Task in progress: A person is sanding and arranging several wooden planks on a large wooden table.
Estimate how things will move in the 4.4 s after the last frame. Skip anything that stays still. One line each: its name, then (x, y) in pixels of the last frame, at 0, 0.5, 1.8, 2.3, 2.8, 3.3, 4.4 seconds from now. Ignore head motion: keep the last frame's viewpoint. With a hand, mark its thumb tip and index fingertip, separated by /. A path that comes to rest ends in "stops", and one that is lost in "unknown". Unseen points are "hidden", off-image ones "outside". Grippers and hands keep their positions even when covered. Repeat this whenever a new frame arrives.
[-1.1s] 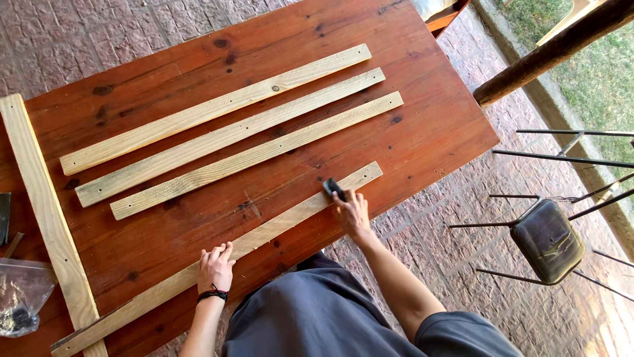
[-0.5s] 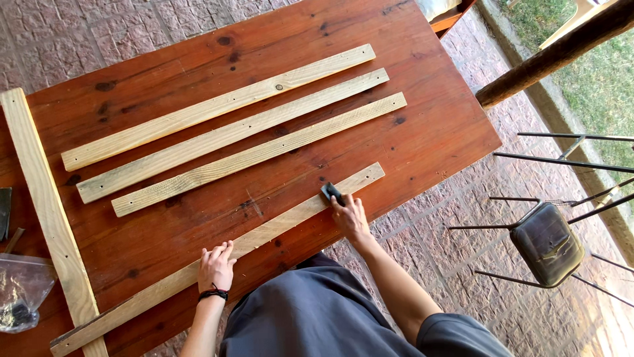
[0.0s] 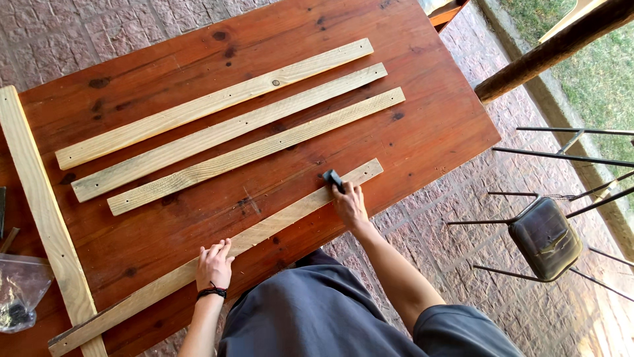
black sanding block: (334, 180) (347, 172) (354, 166) (366, 171) (353, 179) (351, 170) (372, 159)
right hand: (338, 196)/(332, 184) (351, 188)/(344, 177) (360, 183)/(349, 171) (372, 185)/(363, 174) (357, 196)/(351, 184) (357, 187)/(350, 172) (374, 173)/(370, 162)

